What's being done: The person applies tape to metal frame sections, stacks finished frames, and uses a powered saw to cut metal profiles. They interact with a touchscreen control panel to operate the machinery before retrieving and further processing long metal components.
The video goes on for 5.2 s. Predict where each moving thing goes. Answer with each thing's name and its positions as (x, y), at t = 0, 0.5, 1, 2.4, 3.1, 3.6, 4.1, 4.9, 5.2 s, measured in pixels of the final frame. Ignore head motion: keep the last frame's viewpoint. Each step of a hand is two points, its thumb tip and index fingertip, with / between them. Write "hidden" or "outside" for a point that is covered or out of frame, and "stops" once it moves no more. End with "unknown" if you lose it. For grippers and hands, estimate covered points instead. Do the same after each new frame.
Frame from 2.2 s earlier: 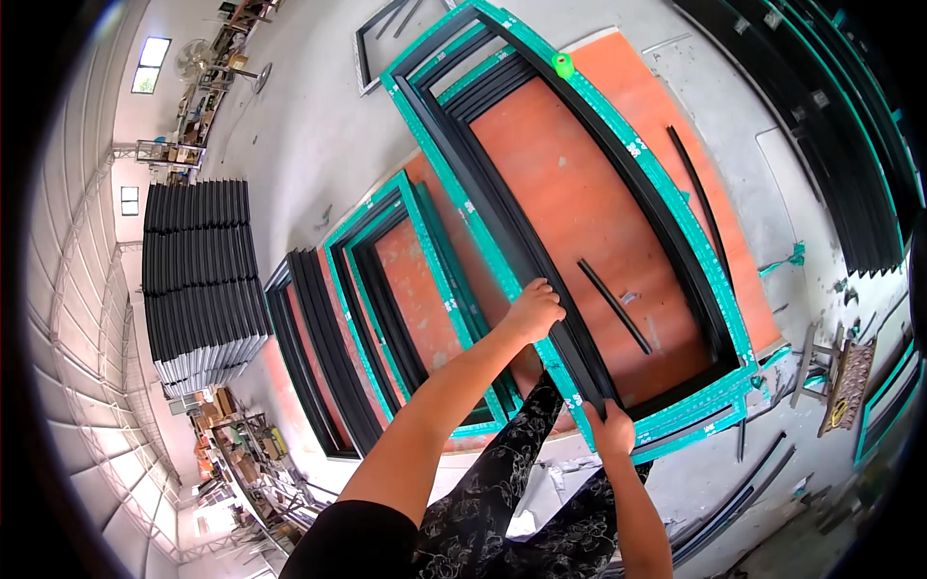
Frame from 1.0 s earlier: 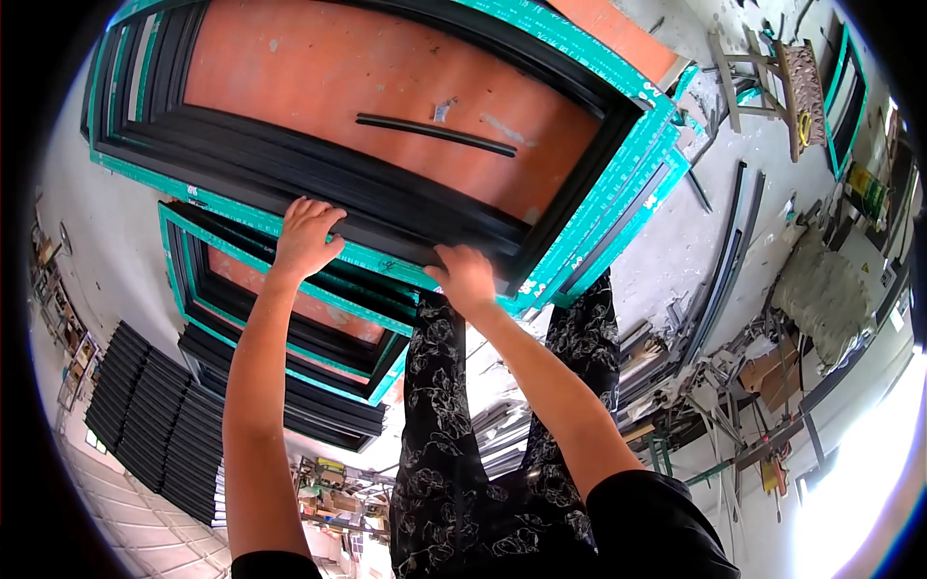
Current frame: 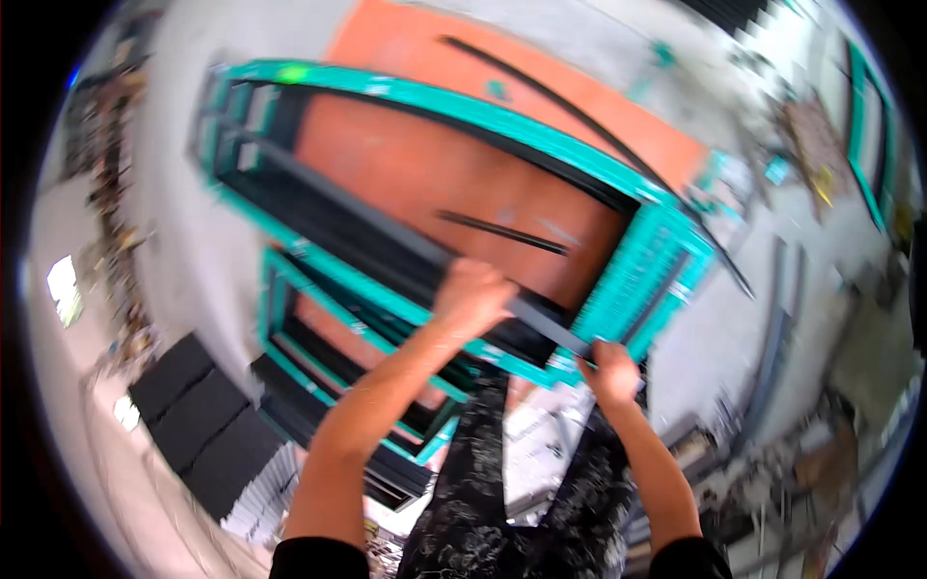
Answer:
long black profile strip: (398, 232) (509, 161) (592, 128) (508, 187) (570, 161) (565, 192) (541, 189) (598, 171) (605, 165)
short black profile strip: (504, 232) (504, 232) (504, 232) (504, 228) (520, 267) (555, 296) (537, 283) (581, 306) (583, 306)
left hand: (502, 314)/(506, 291) (574, 306)/(593, 287) (567, 395)/(569, 376) (420, 372)/(464, 365) (496, 286)/(518, 288) (553, 311)/(548, 301) (537, 284)/(551, 281) (564, 339)/(557, 325) (568, 330)/(571, 326)
right hand: (578, 360)/(595, 352) (602, 380)/(618, 382) (627, 353)/(643, 363) (543, 265)/(544, 266) (519, 323)/(530, 289) (587, 295)/(570, 297) (565, 282)/(562, 264) (581, 284)/(603, 274) (586, 289)/(606, 274)

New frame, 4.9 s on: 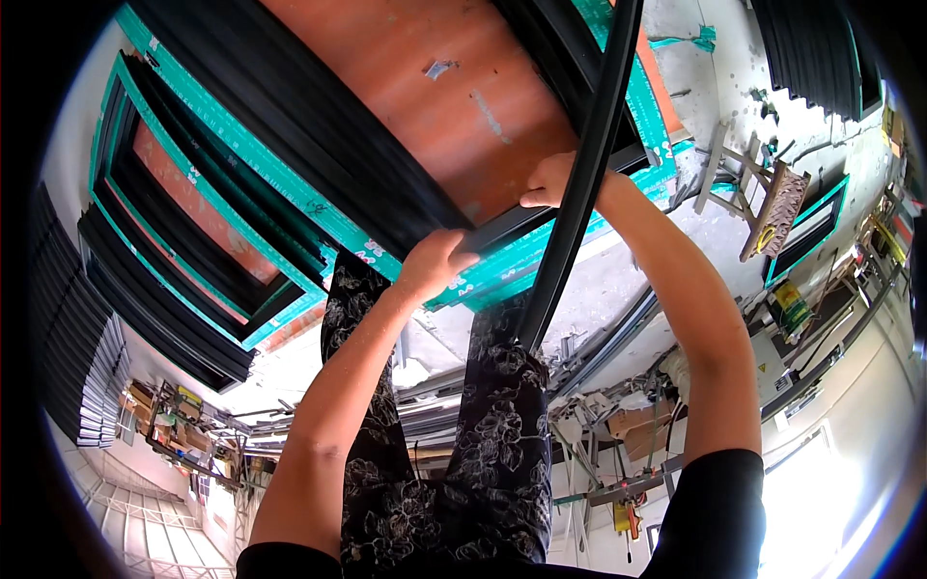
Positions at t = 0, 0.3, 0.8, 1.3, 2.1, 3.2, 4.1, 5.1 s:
long black profile strip: (611, 94) (625, 95) (626, 106) (632, 115) (653, 99) (180, 52) (218, 31) (253, 86)
short black profile strip: (507, 224) (509, 224) (499, 215) (513, 226) (547, 210) (563, 208) stops
left hand: (475, 257)/(467, 235) (481, 247)/(480, 240) (470, 233)/(466, 226) (488, 252)/(485, 241) (455, 260)/(447, 238) (266, 96)/(285, 113) (295, 81)/(310, 99) (283, 94)/(254, 143)
right hand: (524, 203)/(549, 200) (529, 211)/(550, 201) (528, 200)/(541, 190) (536, 215)/(551, 205) (655, 205)/(610, 188) (407, 278)/(429, 253) (400, 238)/(421, 219) (378, 210)/(390, 200)

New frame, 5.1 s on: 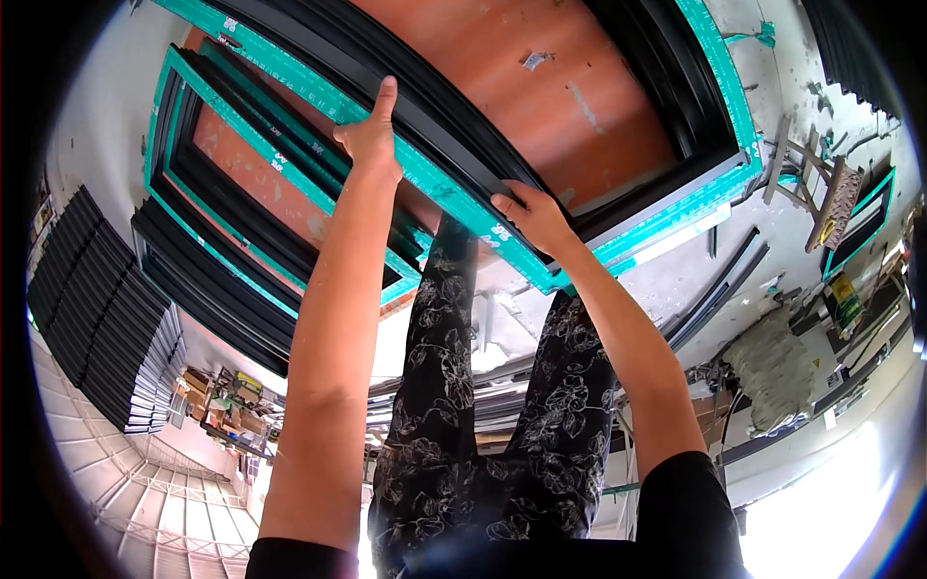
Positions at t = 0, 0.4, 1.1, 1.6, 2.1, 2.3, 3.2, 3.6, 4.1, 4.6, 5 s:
long black profile strip: (355, 69) (357, 73) (354, 72) (329, 63) (283, 17) (279, 10) (262, 1) outside outside outside hidden
left hand: (395, 79)/(353, 128) (402, 91)/(351, 131) (396, 95)/(356, 134) (391, 100)/(349, 131) (369, 61)/(316, 94) (303, 10)/(271, 55) (323, 30)/(295, 68) (291, 0)/(272, 36) outside/(235, 9) outside/(220, 11) outside/(231, 3)
right hand: (496, 197)/(502, 187) (497, 200)/(502, 190) (523, 248)/(536, 240) (517, 257)/(532, 234) (470, 208)/(497, 160) (476, 211)/(502, 164) (264, 16)/outside outside outside unknown

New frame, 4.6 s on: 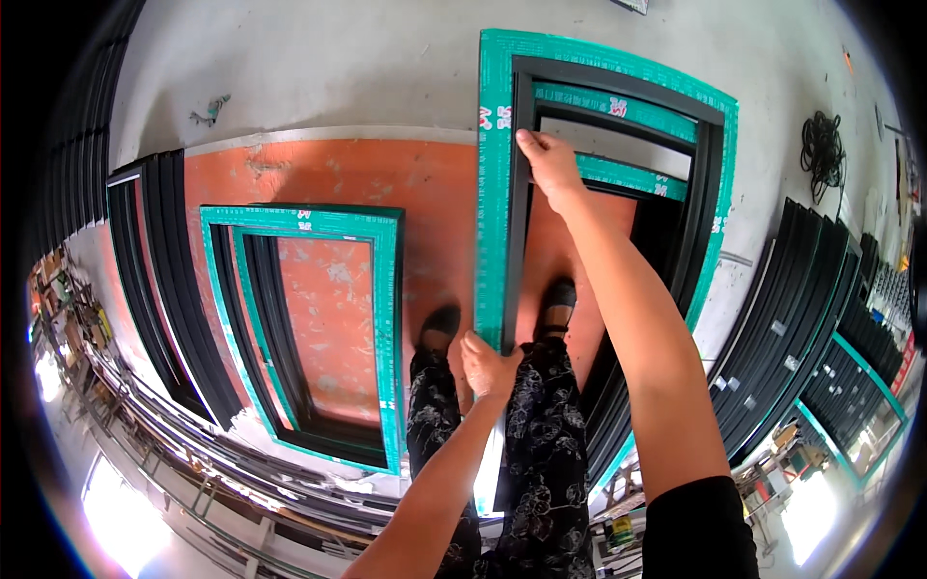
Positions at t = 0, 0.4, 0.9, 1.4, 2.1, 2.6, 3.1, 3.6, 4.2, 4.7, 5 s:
long black profile strip: (508, 340) (522, 333) (508, 343) (500, 348) (461, 359) stops
long black profile strip: hidden hidden hidden hidden (654, 429) (611, 414) (628, 413) (688, 454) (638, 381) (635, 389) (611, 409)
left hand: (514, 344)/(476, 334) (524, 346)/(483, 329) (514, 350)/(475, 336) (507, 351)/(469, 337) (453, 383)/(450, 370) (483, 491)/(478, 483) (513, 465)/(508, 460) (662, 507)/(650, 481) (649, 344)/(640, 347) (651, 312)/(646, 314) (642, 279)/(628, 251)
right hand: (517, 131)/(520, 144) (498, 74)/(528, 37) (509, 156)/(510, 166) (489, 186)/(508, 181) (614, 461)/(614, 457) (596, 422)/(602, 418) (614, 424)/(621, 421) (635, 514)/(642, 503) (583, 479)/(587, 481) (600, 450)/(609, 445) (581, 466)/(578, 462)

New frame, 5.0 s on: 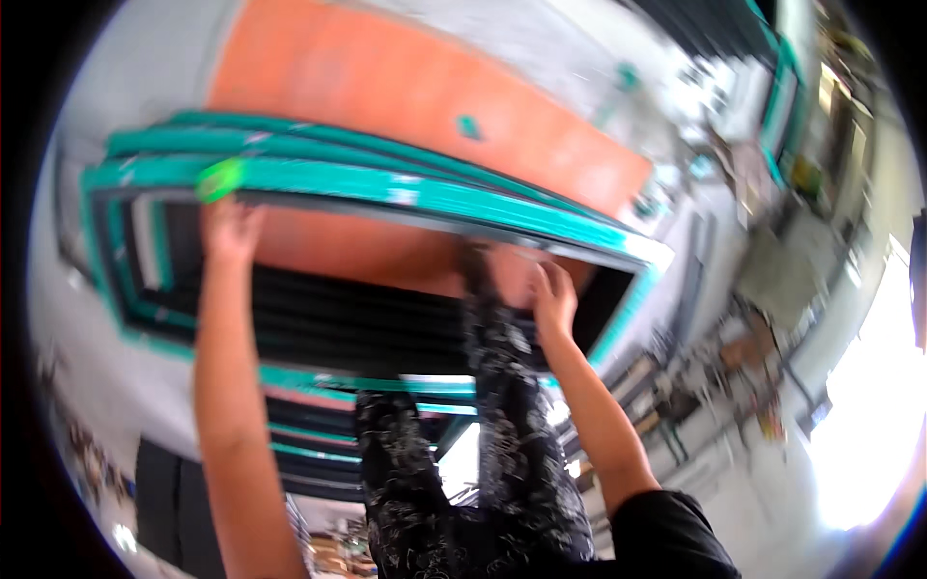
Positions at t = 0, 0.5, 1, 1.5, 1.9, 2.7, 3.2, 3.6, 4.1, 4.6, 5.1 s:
long black profile strip: (406, 219) (415, 217) (431, 213) (406, 206) (388, 200) (411, 196) stops
left hand: (223, 187)/(225, 180) (211, 187)/(224, 182) (218, 181)/(229, 184) (211, 178)/(219, 175) (211, 169)/(219, 173) (308, 372)/(301, 369) (357, 368)/(353, 368) (361, 363)/(361, 369) (352, 371)/(354, 373) (347, 379)/(348, 380) (350, 371)/(358, 371)
right hand: (538, 270)/(541, 263) (582, 247)/(566, 236) (597, 244)/(585, 240) (607, 248)/(592, 245) (612, 247)/(600, 240) (469, 228)/(476, 217) (215, 232)/(197, 200) (349, 370)/(340, 355) (376, 379)/(370, 366) (368, 383)/(369, 375) (363, 387)/(363, 382)

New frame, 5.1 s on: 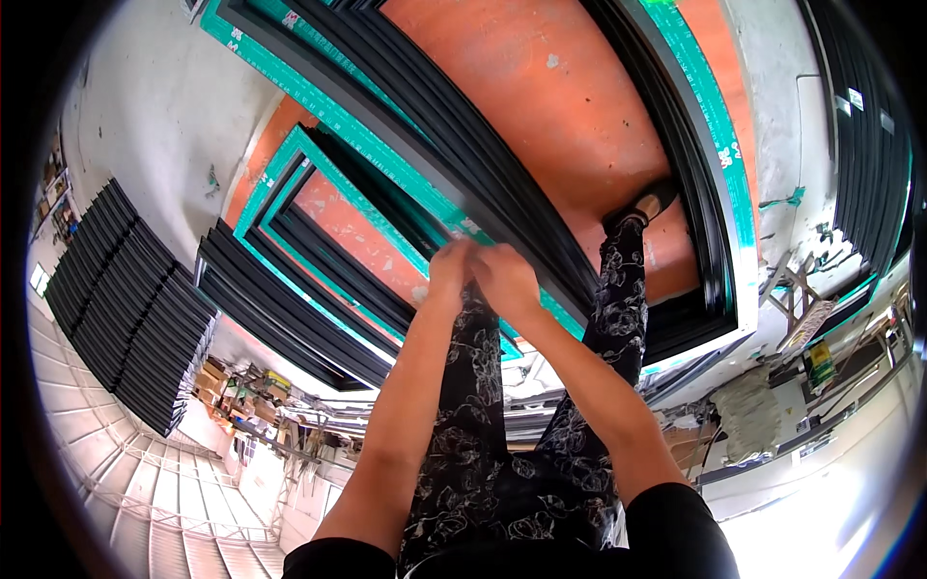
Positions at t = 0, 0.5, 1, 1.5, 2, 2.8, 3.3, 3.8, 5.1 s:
yellow-handled scissors: hidden hidden hidden hidden hidden (802, 340) (802, 340) (783, 327) (703, 333)
strip of teal protective tape: (481, 257) (496, 270) (491, 269) (490, 264) (471, 273) (464, 266) (425, 259) hidden (485, 267)
left hand: (466, 239)/(470, 244) (483, 256)/(473, 254) (489, 265)/(482, 263) (483, 250)/(475, 254) (465, 275)/(466, 275) (435, 247)/(447, 252) (409, 254)/(419, 256) (537, 332)/(533, 328) (467, 239)/(453, 249)
right hand: (479, 266)/(479, 260) (514, 276)/(533, 240) (504, 280)/(526, 241) (501, 283)/(523, 243) (508, 269)/(516, 250) (498, 257)/(506, 236) (750, 308)/(752, 301) (781, 338)/(784, 339) (707, 343)/(711, 327)

